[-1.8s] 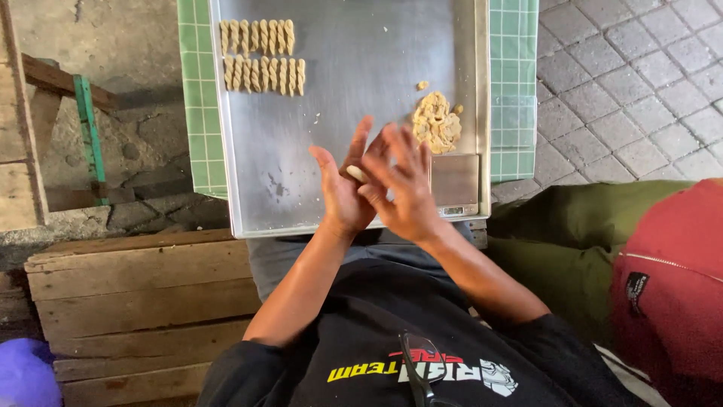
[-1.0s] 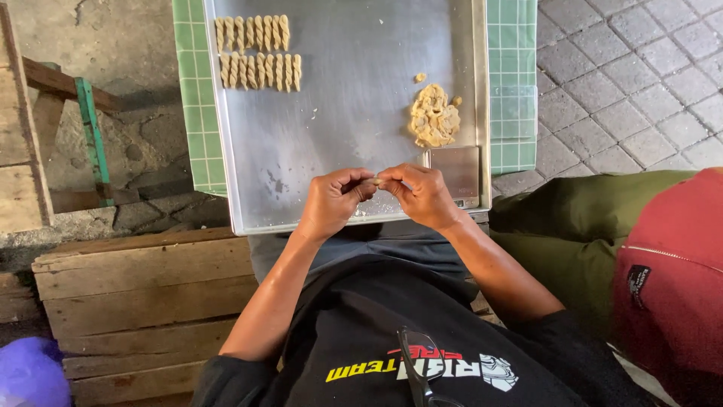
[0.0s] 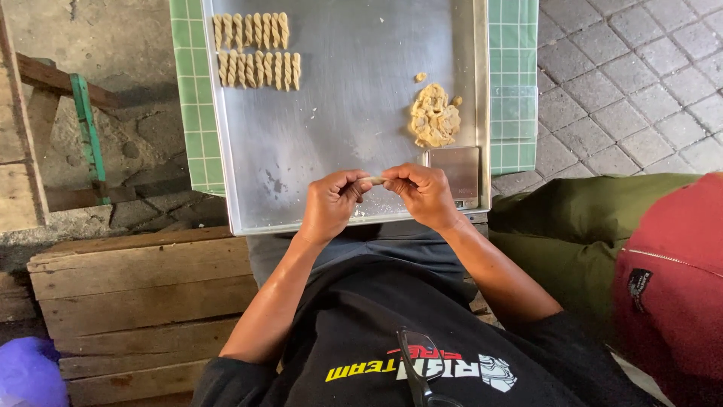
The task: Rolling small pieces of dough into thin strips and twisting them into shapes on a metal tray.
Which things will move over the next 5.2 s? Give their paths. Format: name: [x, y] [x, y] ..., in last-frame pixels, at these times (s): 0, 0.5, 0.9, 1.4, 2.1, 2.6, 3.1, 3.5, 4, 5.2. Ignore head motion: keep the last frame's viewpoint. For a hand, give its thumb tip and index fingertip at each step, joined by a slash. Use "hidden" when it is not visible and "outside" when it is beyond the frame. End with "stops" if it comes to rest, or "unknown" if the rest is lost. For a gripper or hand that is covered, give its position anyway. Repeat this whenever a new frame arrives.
left hand: [373, 181]/[372, 179] [383, 190]/[376, 177] [376, 187]/[372, 178] [374, 188]/[368, 182] [382, 189]/[377, 182] [373, 185]/[373, 188] [368, 184]/[368, 189] [371, 195]/[366, 177] [375, 190]/[375, 194] [364, 187]/[364, 194]
right hand: [382, 181]/[384, 179] [377, 188]/[372, 176] [375, 186]/[375, 182] [380, 187]/[382, 183] [378, 190]/[376, 181] [380, 191]/[378, 186] [381, 189]/[381, 188] [380, 192]/[381, 185] [378, 192]/[377, 189] [391, 187]/[392, 191]

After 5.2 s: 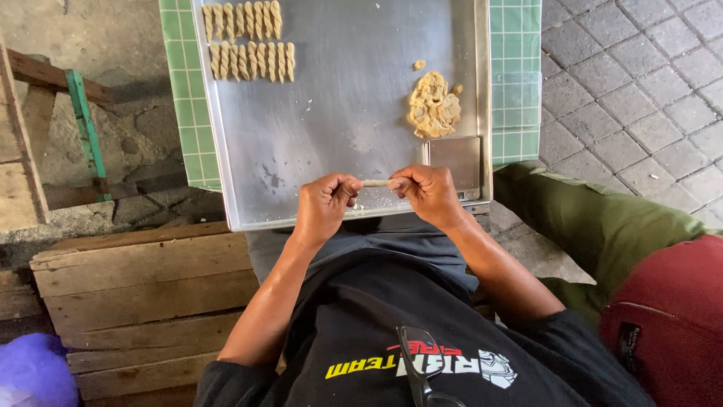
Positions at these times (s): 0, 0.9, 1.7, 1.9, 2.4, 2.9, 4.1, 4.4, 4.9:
small pale dough strip: [376, 183] [372, 186] [376, 186] [374, 186] [373, 189] [376, 186] [365, 148] [363, 140] [363, 140]
left hand: [361, 181]/[361, 188] [373, 188]/[371, 184] [369, 189]/[366, 193] [369, 189]/[369, 190] [373, 188]/[372, 198] [370, 188]/[370, 180] [378, 185]/[358, 146] [377, 164]/[353, 123] [384, 171]/[361, 132]
right hand: [389, 181]/[390, 184] [373, 191]/[370, 182] [384, 182]/[381, 185] [383, 184]/[383, 184] [377, 192]/[377, 187] [380, 186]/[378, 181] [372, 190]/[369, 144] [375, 165]/[370, 120] [374, 171]/[367, 125]

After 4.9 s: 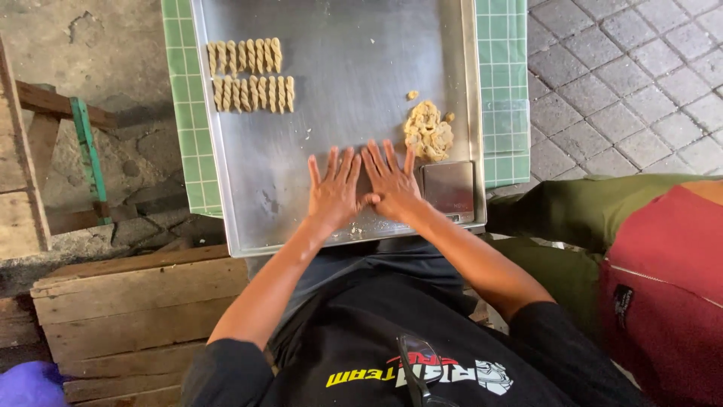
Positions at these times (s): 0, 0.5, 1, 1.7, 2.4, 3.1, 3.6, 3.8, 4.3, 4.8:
small pale dough strip: [361, 166] [360, 165] [360, 165] hidden hidden hidden [351, 156] [346, 146] [345, 140] [343, 136]
left hand: [382, 197]/[359, 159] [378, 204]/[356, 167] [374, 200]/[352, 164] [377, 199]/[356, 160] [376, 188]/[355, 152] [346, 157]/[351, 153] [328, 159]/[323, 151] [325, 172]/[319, 159] stops
right hand: [372, 195]/[365, 152] [371, 204]/[367, 164] [371, 204]/[367, 161] [368, 197]/[362, 158] [363, 182]/[361, 149] [349, 194]/[358, 153] [344, 195]/[357, 150] [336, 182]/[352, 135] [333, 170]/[352, 126] [329, 163]/[351, 118]

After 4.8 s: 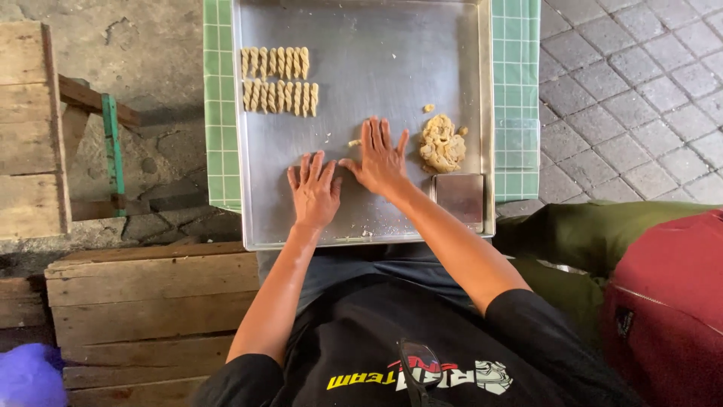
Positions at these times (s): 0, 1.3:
small pale dough strip: [357, 142] [358, 161]
right hand: [343, 167]/[366, 126] [343, 199]/[364, 157]

